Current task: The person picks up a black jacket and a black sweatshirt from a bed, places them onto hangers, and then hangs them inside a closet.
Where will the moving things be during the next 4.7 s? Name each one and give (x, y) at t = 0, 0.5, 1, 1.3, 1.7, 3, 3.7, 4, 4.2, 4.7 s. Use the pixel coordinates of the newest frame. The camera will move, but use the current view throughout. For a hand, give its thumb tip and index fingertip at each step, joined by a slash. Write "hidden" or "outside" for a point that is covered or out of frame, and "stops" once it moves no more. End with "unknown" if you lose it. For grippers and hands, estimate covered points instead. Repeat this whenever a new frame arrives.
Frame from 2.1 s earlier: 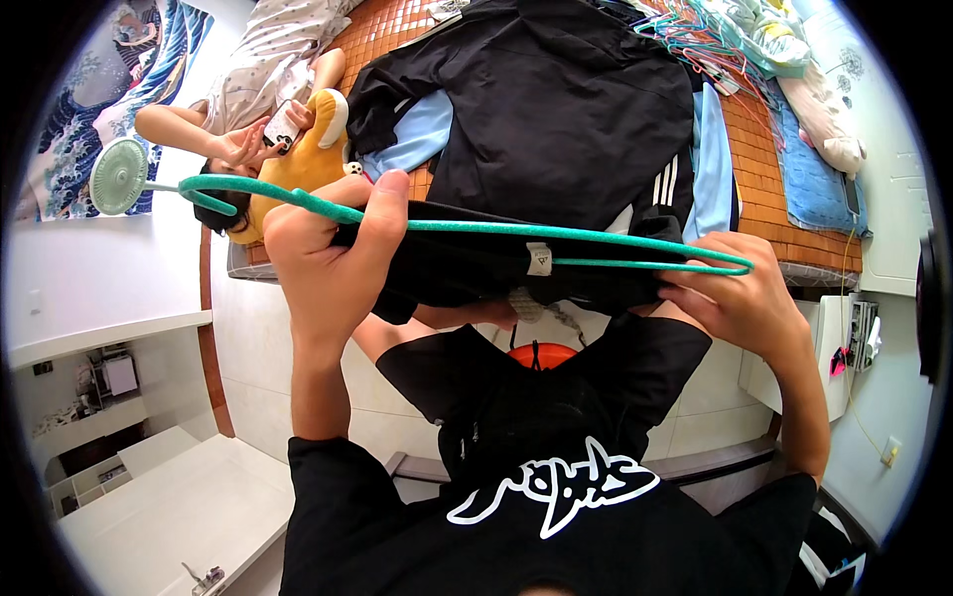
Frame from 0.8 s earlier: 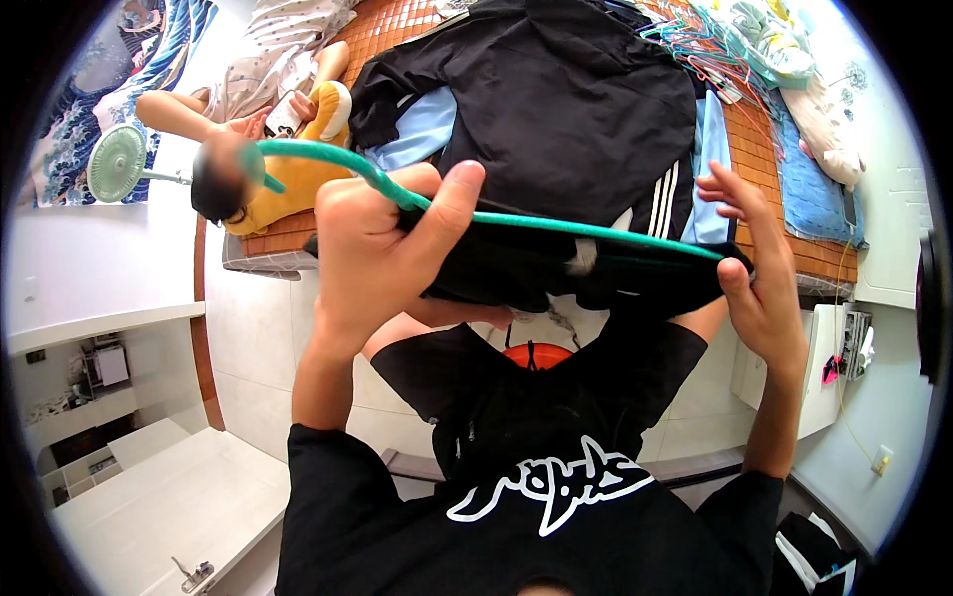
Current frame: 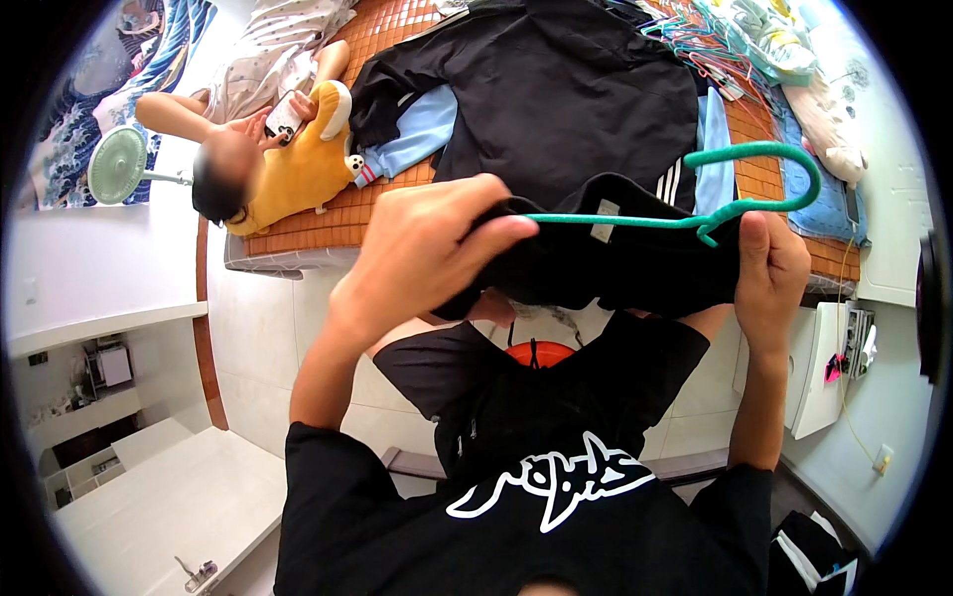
teal clothes hanger: (670, 223) (631, 187) (579, 151) (519, 136) (651, 86) (775, 186) (682, 192) (539, 96) (354, 31) (307, 37)
black sweatshirt: (603, 265) (567, 254) (551, 256) (535, 241) (558, 223) (546, 246) (599, 273) (544, 244) (521, 201) (551, 182)
left hand: (531, 231)/(497, 213) (500, 199)/(464, 198) (489, 182)/(447, 176) (441, 170)/(408, 175) (392, 180)/(392, 167) (346, 218)/(357, 207) (583, 226)/(558, 199) (408, 121)/(408, 138) (238, 108)/(253, 116) (221, 132)/(243, 151)
right hand: (741, 212)/(729, 224) (691, 228)/(693, 219) (716, 210)/(734, 204) (745, 211)/(745, 191) (784, 193)/(779, 173) (754, 196)/(752, 191) (678, 211)/(682, 202) (711, 249)/(721, 193) (710, 272)/(698, 256) (804, 255)/(797, 241)

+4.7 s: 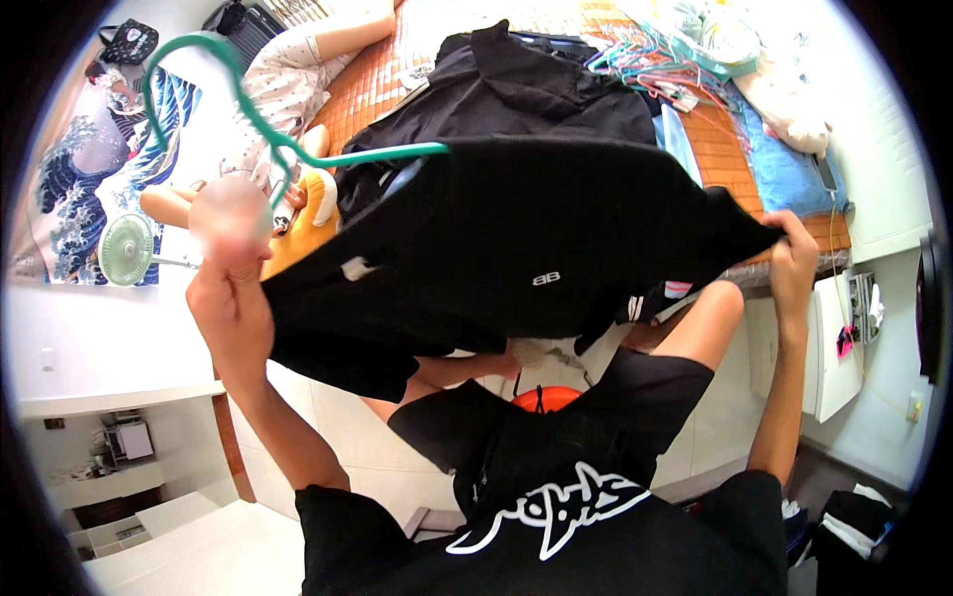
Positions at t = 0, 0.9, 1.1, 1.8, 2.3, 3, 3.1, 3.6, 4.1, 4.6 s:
teal clothes hanger: (290, 149) (765, 127) (779, 100) (777, 54) (788, 113) (802, 327) (782, 383) (837, 431) hidden hidden
black sweatshirt: (506, 246) (517, 280) (524, 273) (515, 284) (587, 200) (790, 257) (774, 285) (775, 384) (880, 390) (878, 474)
left hand: (235, 235)/(254, 247) (387, 289)/(370, 258) (377, 311)/(384, 297) (372, 328)/(374, 319) (373, 259)/(377, 251) (742, 276)/(727, 223) (748, 293)/(738, 237) (818, 342)/(823, 304) (901, 428)/(903, 408) unknown
right hand: (779, 247)/(769, 235) (777, 182)/(778, 154) (792, 168)/(794, 145) (802, 143)/(798, 119) (805, 153)/(800, 139) (830, 374)/(844, 338) (808, 422)/(815, 397) (767, 564)/(767, 546) unknown

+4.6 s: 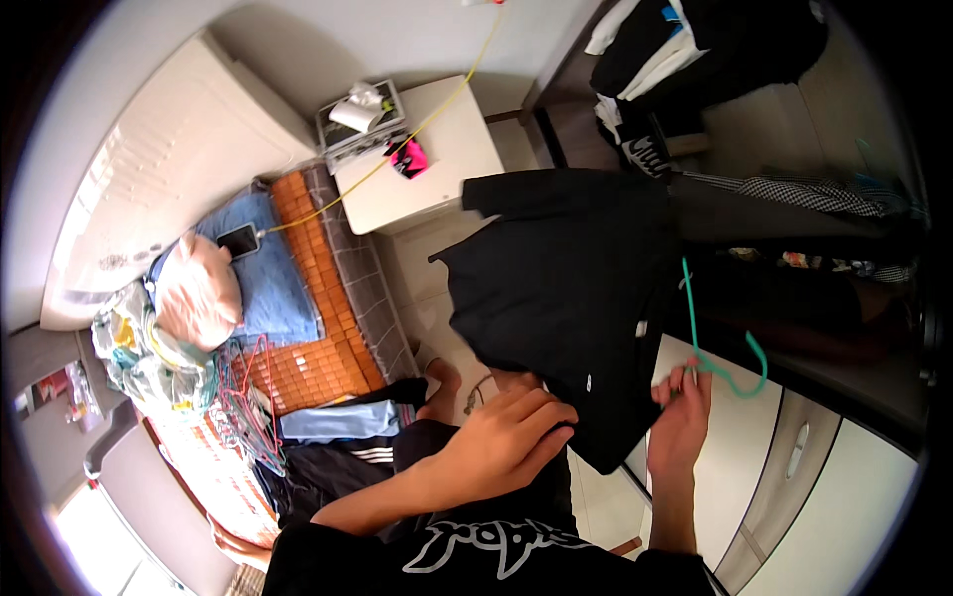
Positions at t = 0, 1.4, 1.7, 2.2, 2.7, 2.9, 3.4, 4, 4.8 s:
teal clothes hanger: (703, 362) (807, 174) (790, 157) (820, 70) hidden hidden hidden hidden hidden
black sweatshirt: (566, 298) (703, 168) (691, 160) (736, 94) (825, 50) (807, 59) (804, 42) (762, 50) (725, 61)
left hand: (565, 437)/(572, 417) (709, 172)/(692, 156) (706, 164)/(693, 148) (769, 91)/(751, 77) unknown
right hand: (686, 373)/(679, 363) (808, 161)/(789, 166) (790, 152)/(787, 157) (813, 79)/(801, 79) unknown

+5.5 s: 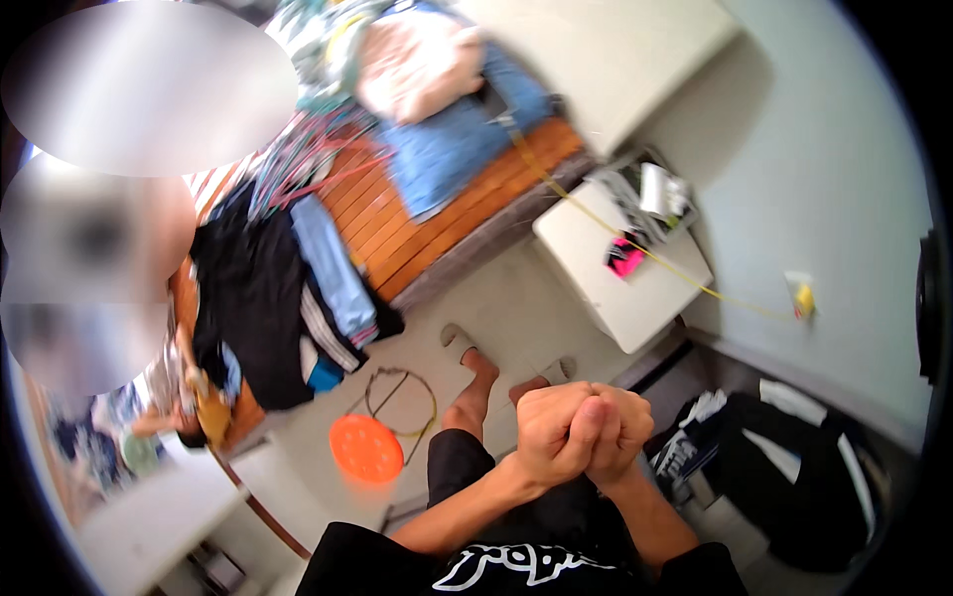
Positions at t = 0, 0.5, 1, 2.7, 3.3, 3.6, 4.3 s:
orange stool: (366, 450) (366, 450) (366, 450) (366, 450) (366, 450) (358, 451) (402, 442)
left hand: (595, 398)/(583, 421) (295, 349)/(315, 359) (297, 339)/(285, 332) (307, 337)/(294, 348) (306, 336)/(284, 340) (294, 332)/(270, 332) (283, 324)/(265, 325)
right hand: (594, 396)/(594, 419) (300, 343)/(325, 365) (297, 323)/(320, 338) (326, 296)/(336, 320) (326, 308)/(336, 324) (349, 439)/(354, 433) (400, 429)/(415, 424)

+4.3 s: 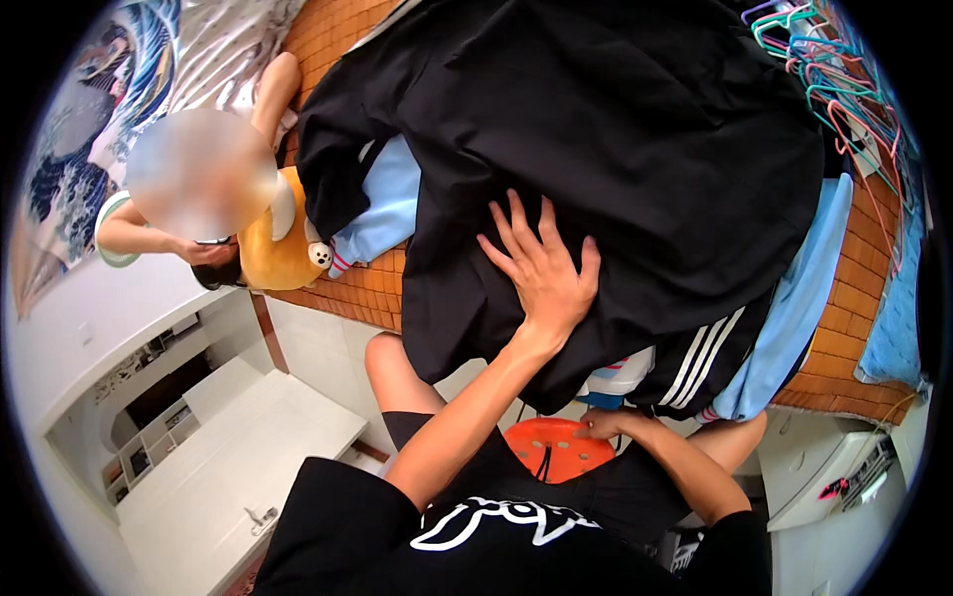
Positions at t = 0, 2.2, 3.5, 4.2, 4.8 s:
black hooded jacket with white stripes: (588, 171) (588, 171) (590, 258) (540, 277) (452, 405)
orange stool: (558, 447) (550, 485) stops
left hand: (584, 242)/(538, 204) (345, 584)/(346, 579) (534, 470)/(528, 467) (480, 423)/(480, 402) (338, 566)/(340, 552)
right hand: (572, 439)/(581, 430) (663, 280)/(706, 232) (821, 281)/(800, 234) (540, 454)/(495, 436) (625, 403)/(618, 313)

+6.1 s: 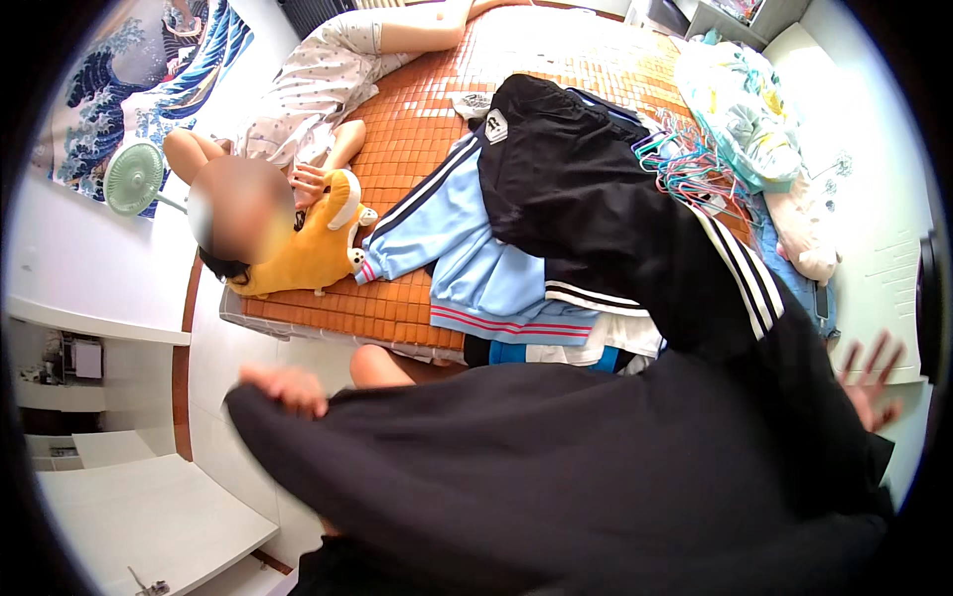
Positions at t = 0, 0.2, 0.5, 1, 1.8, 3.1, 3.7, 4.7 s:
black hooded jacket with white stripes: (596, 454) (573, 424) (510, 381) (479, 390) (573, 288) (534, 336) (537, 346) (571, 253)
left hand: (259, 373)/(279, 371) (375, 282)/(389, 278) (384, 314)/(403, 318) (328, 329)/(347, 315) (412, 162)/(393, 138) (385, 353)/(382, 310) (501, 318)/(491, 308) (479, 34)/(474, 39)
right hand: (815, 318)/(820, 311) (740, 325)/(747, 318) (613, 423)/(612, 386) (597, 398)/(603, 356) (745, 277)/(746, 267) (681, 397)/(678, 371) (603, 346)/(628, 318) (694, 124)/(700, 109)

